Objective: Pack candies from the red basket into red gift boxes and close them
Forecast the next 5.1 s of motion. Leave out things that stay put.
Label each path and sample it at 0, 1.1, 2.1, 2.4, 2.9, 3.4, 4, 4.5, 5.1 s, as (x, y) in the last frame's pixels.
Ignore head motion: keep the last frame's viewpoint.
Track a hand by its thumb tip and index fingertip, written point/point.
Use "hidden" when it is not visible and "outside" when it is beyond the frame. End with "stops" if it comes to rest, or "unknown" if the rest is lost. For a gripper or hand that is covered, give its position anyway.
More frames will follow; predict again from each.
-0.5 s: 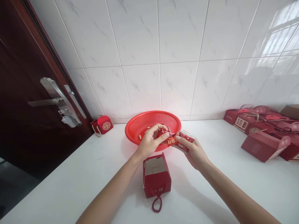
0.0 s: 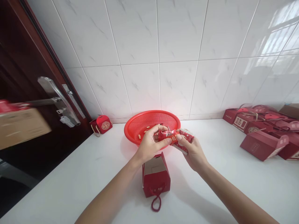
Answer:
left hand: (174, 138)/(169, 133) (158, 128)/(156, 125) (158, 134)/(160, 136) (154, 122)/(155, 125) (153, 128)/(154, 126) (158, 141)/(158, 143) (153, 135)/(153, 136) (150, 127)/(152, 131) (156, 132)/(153, 137)
right hand: (176, 134)/(175, 133) (184, 127)/(180, 127) (180, 129)/(178, 132) (180, 130)/(178, 132) (180, 129)/(179, 132) (179, 131)/(176, 133) (178, 132)/(176, 134) (177, 132)/(176, 134) (179, 130)/(177, 133)

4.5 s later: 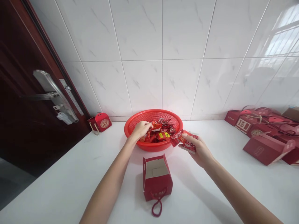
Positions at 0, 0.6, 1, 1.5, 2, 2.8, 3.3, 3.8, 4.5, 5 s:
bunch of red candy packets: (185, 140) (186, 140) (185, 140) (185, 141) (184, 141) (186, 140) (186, 141) (185, 142) (181, 151) (180, 150)
dark red candy packet: hidden hidden hidden hidden hidden hidden (152, 125) (161, 123) (168, 145) (167, 143)
left hand: (151, 127)/(153, 131) (157, 132)/(154, 137) (143, 126)/(147, 127) (143, 134)/(147, 131) unknown
right hand: (181, 133)/(179, 135) (183, 131)/(180, 134) (182, 132)/(179, 135) (181, 133)/(179, 137) (181, 133)/(179, 137) (188, 131)/(185, 130) (186, 131)/(182, 132) (184, 132)/(180, 135) (180, 144)/(176, 147) (174, 152)/(173, 151)

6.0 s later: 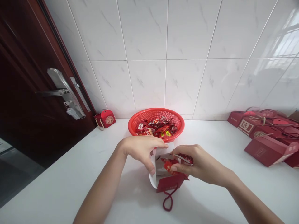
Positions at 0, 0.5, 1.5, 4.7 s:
bunch of red candy packets: (177, 162) (180, 162) (168, 171) (168, 171)
right hand: (172, 165)/(176, 167) (188, 155)/(185, 148) (184, 162)/(171, 160) (183, 167)/(179, 157)

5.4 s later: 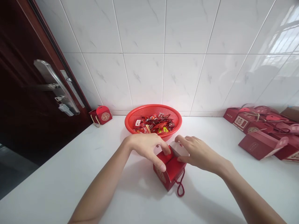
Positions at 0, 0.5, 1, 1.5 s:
red gift box with cord handle: (170, 168) (167, 167) (170, 169) (178, 163)
left hand: (167, 171)/(170, 159) (166, 160)/(161, 151) (171, 163)/(163, 157) (179, 151)/(170, 152)
right hand: (181, 156)/(178, 148) (178, 164)/(175, 165) (172, 172)/(171, 166) (177, 166)/(171, 152)

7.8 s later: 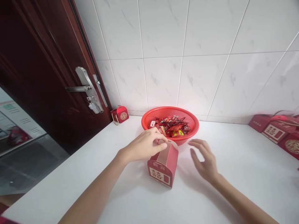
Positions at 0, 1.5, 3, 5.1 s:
left hand: (166, 144)/(168, 145) (147, 163)/(148, 149) (156, 177)/(149, 156) (157, 151)/(157, 145)
right hand: (193, 150)/(187, 144) (181, 168)/(174, 156) (169, 187)/(172, 151) (172, 184)/(170, 150)

